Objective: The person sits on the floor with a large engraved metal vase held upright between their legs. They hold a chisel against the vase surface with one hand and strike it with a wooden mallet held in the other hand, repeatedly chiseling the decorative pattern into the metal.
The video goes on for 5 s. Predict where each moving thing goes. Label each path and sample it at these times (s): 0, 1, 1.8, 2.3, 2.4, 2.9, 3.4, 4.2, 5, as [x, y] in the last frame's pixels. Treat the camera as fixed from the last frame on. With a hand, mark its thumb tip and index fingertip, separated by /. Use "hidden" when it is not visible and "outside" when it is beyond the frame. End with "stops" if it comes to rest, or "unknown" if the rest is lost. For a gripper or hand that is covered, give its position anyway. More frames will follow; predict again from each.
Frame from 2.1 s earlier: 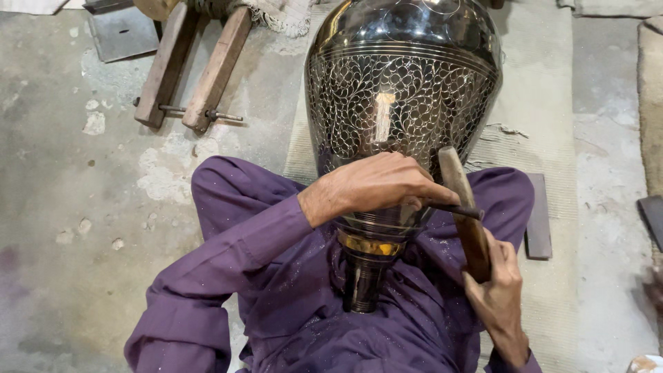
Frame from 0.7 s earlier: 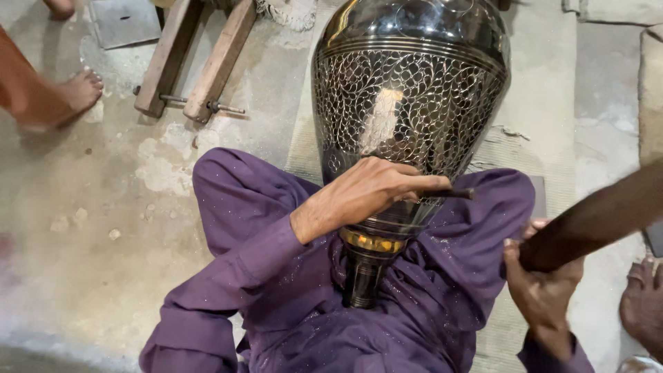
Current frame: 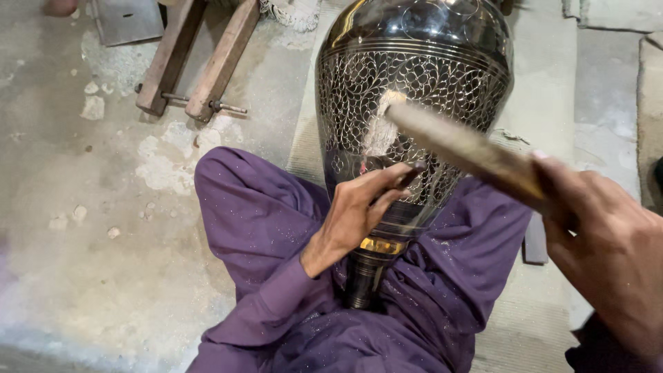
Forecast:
wooden mallet stick: [479, 157] [515, 196] [479, 229] [474, 168] [518, 134] [430, 136] [491, 149] [556, 252] [537, 268]
dark metal chisel: [402, 182] [445, 193] [429, 198] [418, 174] [411, 171] [386, 165] [418, 171] [449, 206] [443, 217]
left hand: [401, 192]/[409, 162] [419, 197]/[457, 184] [411, 193]/[448, 194] [403, 188]/[422, 163] [400, 185]/[415, 155] [389, 181]/[386, 156] [409, 188]/[425, 163] [423, 193]/[455, 195] [413, 193]/[453, 204]
right hand: [546, 207]/[549, 157] [494, 247]/[525, 221] [476, 262]/[493, 246] [525, 220]/[534, 184] [528, 206]/[575, 157] [514, 175]/[497, 122] [518, 209]/[541, 149] [477, 255]/[491, 270] [475, 260]/[492, 260]

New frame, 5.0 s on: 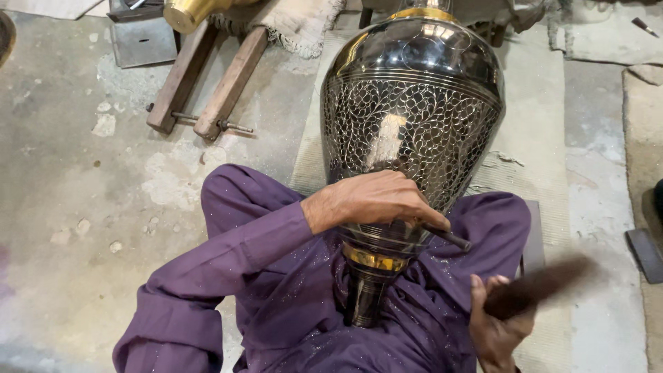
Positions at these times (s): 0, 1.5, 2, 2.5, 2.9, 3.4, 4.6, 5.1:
wooden mallet stick: [537, 288] [442, 176] [451, 181] [492, 216] [558, 229] [579, 299] [573, 213] [533, 228]
dark metal chisel: [443, 235] [383, 191] [387, 194] [422, 205] [439, 210] [446, 230] [444, 199] [449, 205]
left hand: [413, 212]/[452, 223] [391, 204]/[386, 179] [393, 203]/[389, 179] [411, 217]/[433, 190] [417, 221]/[442, 199] [421, 220]/[451, 220] [419, 212]/[450, 189] [420, 212]/[453, 199]
right hand: [475, 280]/[492, 280] [536, 208]/[494, 167] [542, 211]/[507, 168] [534, 258]/[553, 235] [519, 251]/[549, 242] [500, 281]/[525, 269] [503, 271]/[526, 253] [509, 272]/[543, 265]

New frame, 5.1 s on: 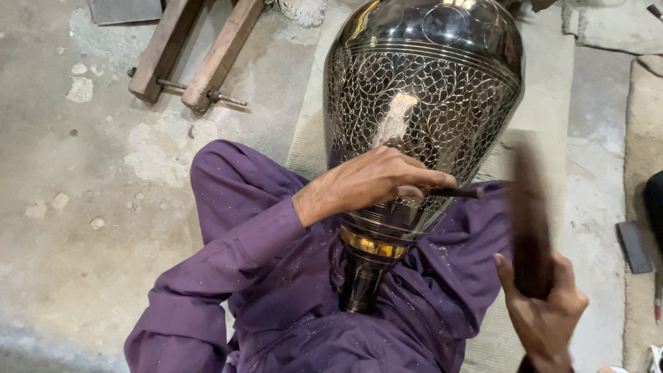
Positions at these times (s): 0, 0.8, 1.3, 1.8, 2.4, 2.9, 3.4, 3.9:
wooden mallet stick: [530, 218] [522, 232] [509, 248] [500, 221] [540, 138] [453, 129] [434, 140] [492, 118]
dark metal chisel: [450, 192] [455, 198] [454, 214] [452, 202] [416, 166] [397, 165] [390, 167] [414, 158]
left hand: [419, 198]/[454, 186] [428, 190]/[468, 187] [432, 199]/[466, 202] [421, 191]/[453, 191] [409, 182]/[421, 150] [400, 179]/[399, 155] [400, 179]/[387, 152] [407, 174]/[414, 138]
right hand: [502, 260]/[536, 254] [483, 263]/[503, 266] [477, 266]/[496, 263] [481, 257]/[502, 261] [537, 205]/[580, 171] [542, 164]/[515, 118] [546, 158]/[492, 124] [568, 151]/[543, 98]

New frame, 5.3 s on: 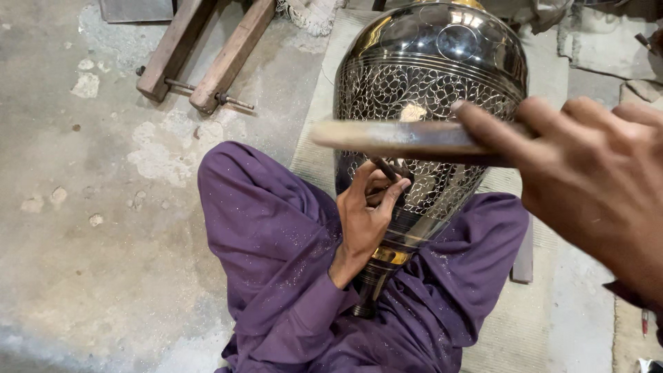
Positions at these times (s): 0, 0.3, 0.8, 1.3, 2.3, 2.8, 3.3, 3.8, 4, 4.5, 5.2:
wooden mallet stick: [425, 142] [412, 141] [430, 142] [458, 136] [492, 188] [495, 217] [497, 193] [566, 161] [513, 163] [478, 127] [454, 128]
dark metal chisel: [387, 171] [389, 174] [390, 173] [403, 169] [441, 190] [441, 203] [427, 175] [440, 168] [437, 171] [419, 159] [399, 160]
left hand: [402, 182]/[389, 161] [405, 182]/[388, 165] [402, 182]/[390, 165] [406, 180]/[402, 153] [420, 198]/[457, 186] [414, 183]/[454, 195] [417, 190]/[443, 164] [417, 185]/[446, 159] [418, 186]/[445, 159] [410, 174]/[419, 148] [408, 176]/[396, 147]
right hand: [516, 143]/[468, 111] [518, 141]/[481, 103] [538, 135]/[477, 112] [562, 153]/[522, 119] [531, 243]/[536, 196] [512, 240]/[527, 232] [538, 242]/[546, 215] [564, 223]/[595, 192] [571, 214]/[593, 176] [571, 163]/[545, 114] [543, 142]/[498, 104]

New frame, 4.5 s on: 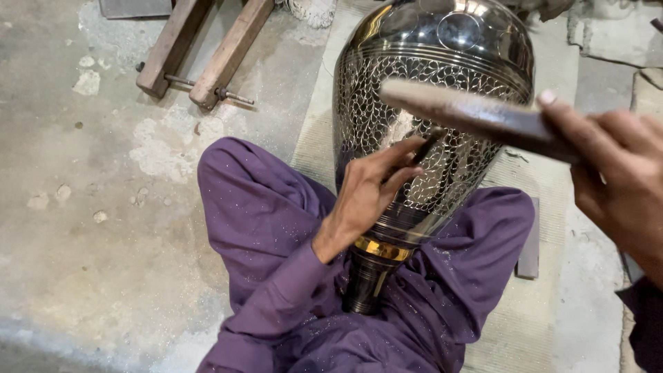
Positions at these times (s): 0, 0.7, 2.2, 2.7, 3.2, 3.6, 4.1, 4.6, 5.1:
wooden mallet stick: [482, 119] [457, 120] [466, 126] [538, 115] [585, 254] [513, 193] [601, 222] [579, 210] [628, 109]
dark metal chisel: [422, 153] [400, 154] [417, 158] [441, 168] [454, 196] [452, 177] [463, 183] [457, 167] [433, 149]
left hand: [413, 168]/[421, 141] [410, 170]/[398, 141] [414, 169]/[419, 141] [425, 181]/[451, 159] [422, 174]/[463, 184] [423, 185]/[460, 168] [432, 178]/[476, 168] [432, 173]/[465, 154] [422, 170]/[433, 134]
right hand: [578, 155]/[551, 104] [549, 134]/[502, 95] [561, 160]/[546, 123] [544, 190]/[582, 141] [534, 242]/[554, 228] [524, 240]/[540, 228] [524, 239]/[540, 238] [531, 220]/[563, 207] [574, 174]/[590, 175]

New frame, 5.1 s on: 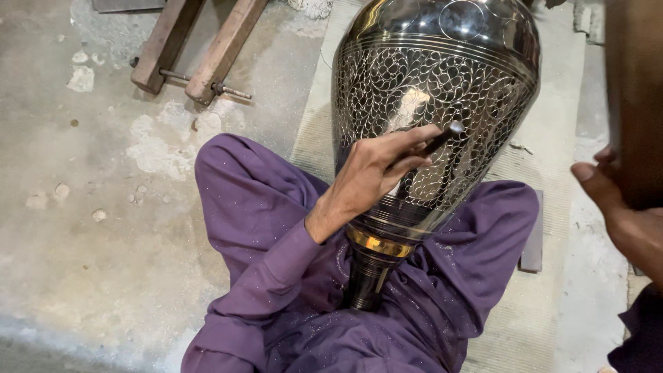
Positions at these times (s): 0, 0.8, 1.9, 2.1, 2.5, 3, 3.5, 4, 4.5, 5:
wooden mallet stick: [636, 98] [462, 69] [436, 101] [455, 107] [490, 116] [560, 115] [559, 131] [538, 124] [485, 134] [535, 127]
dark metal chisel: [435, 143] [406, 146] [405, 150] [412, 146] [430, 144] [454, 144] [456, 150] [427, 137] [417, 152] [429, 137]
left hand: [424, 164]/[436, 127] [409, 161]/[404, 133] [411, 157]/[404, 131] [414, 155]/[411, 131] [421, 162]/[433, 131] [432, 166]/[454, 133] [429, 165]/[460, 140] [423, 154]/[430, 120] [422, 158]/[425, 132] [429, 148]/[442, 121]
right hand: [579, 167]/[595, 167] [543, 135]/[524, 74] [550, 120]/[509, 70] [545, 127]/[529, 75] [571, 152]/[552, 109] [558, 186]/[607, 135] [582, 191]/[620, 147] [603, 176]/[602, 122] [589, 166]/[574, 111] [604, 185]/[594, 128]

